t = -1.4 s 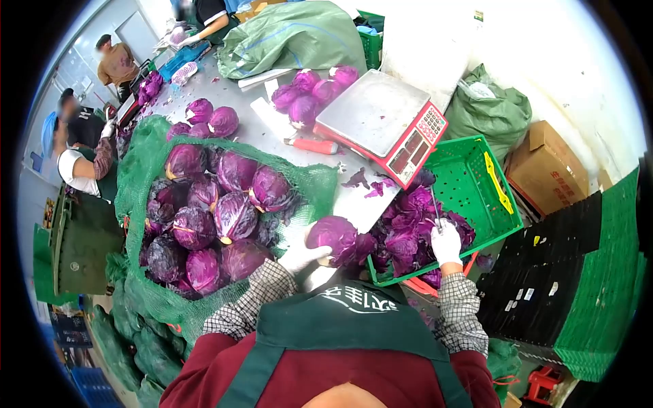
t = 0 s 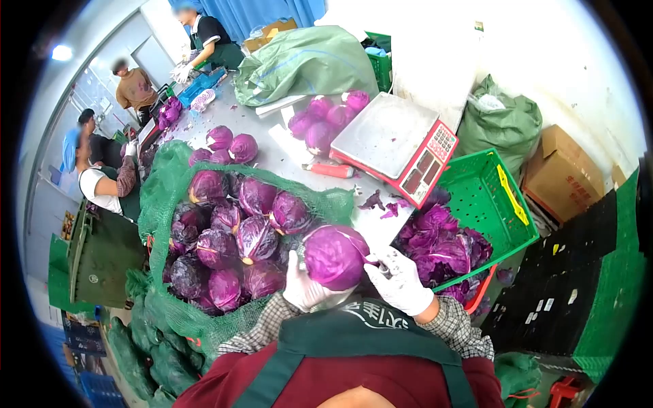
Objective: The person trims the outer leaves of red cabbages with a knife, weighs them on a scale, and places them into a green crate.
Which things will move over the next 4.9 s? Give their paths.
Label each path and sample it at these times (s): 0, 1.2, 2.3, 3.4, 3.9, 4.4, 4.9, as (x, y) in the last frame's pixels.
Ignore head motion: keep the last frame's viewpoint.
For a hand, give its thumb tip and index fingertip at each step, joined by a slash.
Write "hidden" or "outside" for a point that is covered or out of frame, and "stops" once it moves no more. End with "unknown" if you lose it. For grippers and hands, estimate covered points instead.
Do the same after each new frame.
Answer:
red cabbage: (335, 257) (381, 134) (369, 116) (234, 130) stops
small trimming knife: (380, 266) (370, 263) (364, 238) (369, 226) (355, 209) (359, 211) (363, 203)
left hand: (290, 243)/(337, 235) (388, 108)/(375, 120) (375, 130)/(365, 99) (255, 125)/(247, 121) (244, 250)/(225, 232) (199, 282)/(165, 279) (202, 278)/(161, 271)
right hand: (369, 267)/(370, 254) (367, 269)/(367, 253) (357, 249)/(357, 243) (361, 243)/(367, 238) (358, 236)/(359, 229) (359, 226)/(361, 228) (357, 228)/(362, 222)

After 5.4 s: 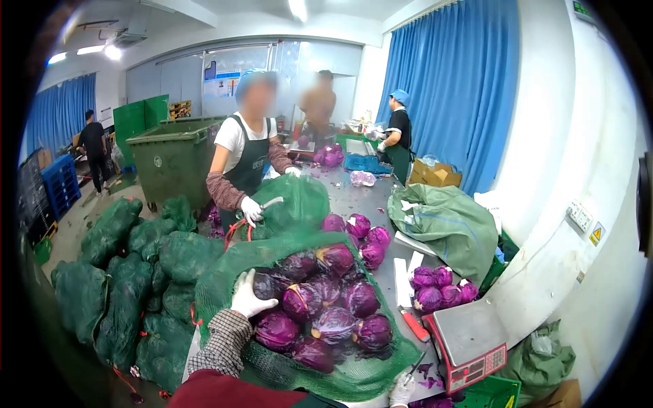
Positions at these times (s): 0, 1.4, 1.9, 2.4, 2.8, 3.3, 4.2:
red cabbage: (264, 288) (394, 386) (392, 392) (396, 392) (389, 394) (389, 379) (385, 379)
small trimming knife: (414, 367) (421, 381) (424, 369) (417, 364) (424, 379) (415, 383) (395, 392)
left hand: (275, 303)/(249, 269) (389, 403)/(409, 369) (380, 403)/(411, 376) (376, 407)/(416, 385) (377, 402)/(406, 388) (380, 398)/(400, 361) (384, 392)/(398, 359)
right hand: (397, 381)/(404, 371) (403, 395)/(408, 390) (410, 384)/(414, 381) (414, 378)/(412, 380) (416, 388)/(418, 390) (429, 402)/(442, 397) (390, 406)/(394, 401)

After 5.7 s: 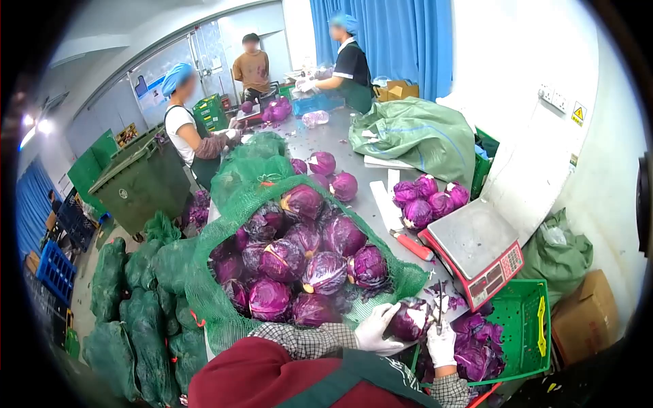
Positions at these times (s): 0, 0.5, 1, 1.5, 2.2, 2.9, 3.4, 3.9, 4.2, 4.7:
red cabbage: (406, 321) (417, 321) (394, 317) (415, 323) (424, 325) (417, 330) (426, 326) (425, 326) (402, 315) (405, 309)
small trimming knife: (440, 310) (430, 317) (473, 337) (444, 310) (452, 319) (465, 325) (445, 322) (462, 322) (496, 347) (424, 316)
left hand: (401, 343)/(399, 302) (417, 341)/(422, 300) (391, 334)/(385, 297) (399, 340)/(423, 297) (418, 346)/(430, 297) (408, 350)/(421, 306) (419, 347)/(430, 298) (422, 345)/(424, 302) (398, 335)/(393, 295) (402, 321)/(402, 289)
right hand: (430, 326)/(434, 320) (428, 328)/(434, 317) (463, 346)/(464, 345) (428, 329)/(435, 322) (448, 335)/(452, 325) (454, 339)/(455, 336) (442, 336)/(448, 325) (451, 333)/(452, 332) (481, 353)/(485, 354) (418, 326)/(424, 309)

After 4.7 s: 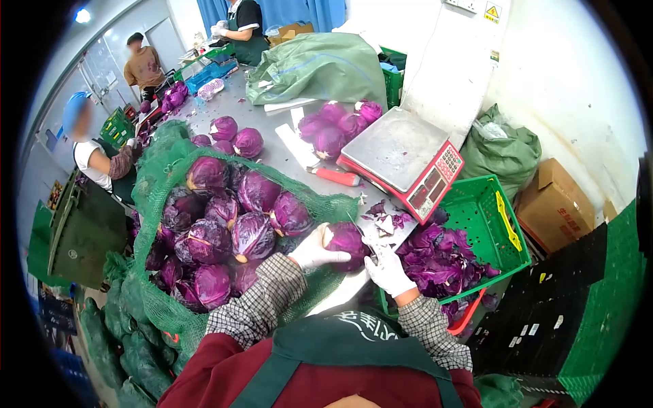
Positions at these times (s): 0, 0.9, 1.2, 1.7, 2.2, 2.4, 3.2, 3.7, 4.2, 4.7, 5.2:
red cabbage: (345, 246) (345, 238) (348, 238) (349, 240) (360, 252) (365, 252) (375, 260) (369, 262) (360, 257) (359, 254) (355, 255)
small trimming knife: (368, 246) (372, 232) (424, 238) (423, 246) (389, 237) (387, 244) (387, 237) (378, 240) (388, 256) (406, 250) (433, 251)
left hand: (346, 259)/(334, 225) (345, 237)/(344, 225) (349, 236)/(349, 227) (354, 241)/(342, 231) (347, 278)/(347, 224) (370, 274)/(350, 227) (377, 284)/(368, 238) (373, 287)/(365, 238) (365, 279)/(339, 234) (365, 275)/(338, 234) (360, 279)/(336, 236)
right hand: (366, 259)/(365, 239) (367, 258)/(374, 254) (405, 264)/(411, 252) (408, 267)/(414, 261) (375, 260)/(386, 240) (379, 266)/(387, 249) (391, 253)/(388, 242) (386, 255)/(386, 246) (382, 264)/(392, 255) (403, 254)/(404, 255) (375, 259)/(383, 248)

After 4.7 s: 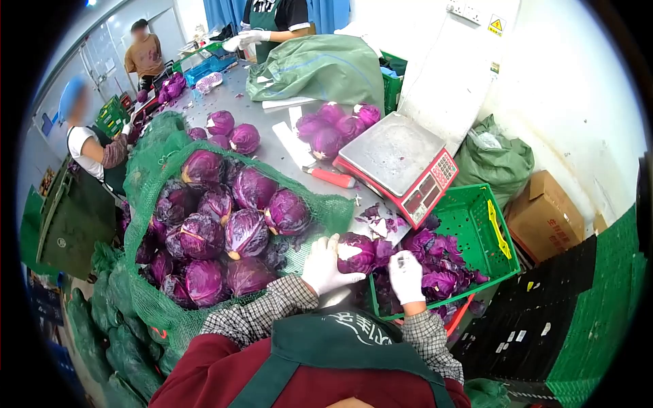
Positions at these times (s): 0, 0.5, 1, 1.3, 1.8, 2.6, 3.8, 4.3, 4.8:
red cabbage: (353, 255) (349, 257) (327, 251) (342, 253) (346, 267) (359, 255) (333, 268) (367, 265) (369, 265)
small trimming knife: (399, 253) (425, 256) (446, 257) (380, 249) (387, 247) (377, 258) (416, 247) (391, 267) (382, 263)
left hand: (359, 277)/(333, 235) (353, 280)/(331, 237) (320, 235)/(318, 238) (345, 241)/(332, 234) (349, 277)/(330, 231) (363, 280)/(345, 231) (329, 266)/(325, 249) (370, 288)/(361, 241) (374, 287)/(364, 241)
right hand: (396, 258)/(398, 259) (369, 261)/(377, 250) (427, 269)/(436, 263) (374, 259)/(378, 248) (370, 268)/(372, 261) (372, 271)/(381, 251) (409, 271)/(409, 267) (389, 277)/(398, 257) (377, 278)/(389, 256)

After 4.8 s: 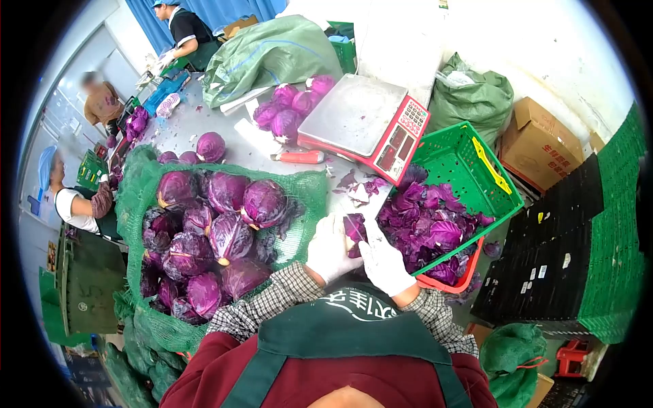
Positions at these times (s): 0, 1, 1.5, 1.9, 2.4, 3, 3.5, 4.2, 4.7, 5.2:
red cabbage: (351, 236) (354, 242) (358, 243) (353, 240) (348, 238) (343, 241) (320, 257) (304, 248) (321, 256) (325, 254)
small trimming knife: (364, 231) (381, 233) (353, 226) (398, 208) (347, 230) (406, 203) (342, 232) (389, 198) (380, 207) (354, 199)
left hand: (362, 257)/(339, 213) (364, 266)/(345, 218) (364, 267)/(350, 220) (359, 264)/(342, 217) (356, 259)/(340, 218) (345, 267)/(329, 221) (321, 289)/(302, 233) (316, 278)/(286, 224) (328, 292)/(302, 229) (294, 236)/(317, 225)
right hand: (362, 247)/(369, 221) (376, 240)/(377, 233) (370, 248)/(370, 240) (392, 230)/(393, 227) (362, 245)/(363, 234) (400, 220)/(404, 219) (338, 236)/(338, 232) (377, 229)/(380, 211) (377, 216)/(379, 207) (352, 222)/(344, 211)

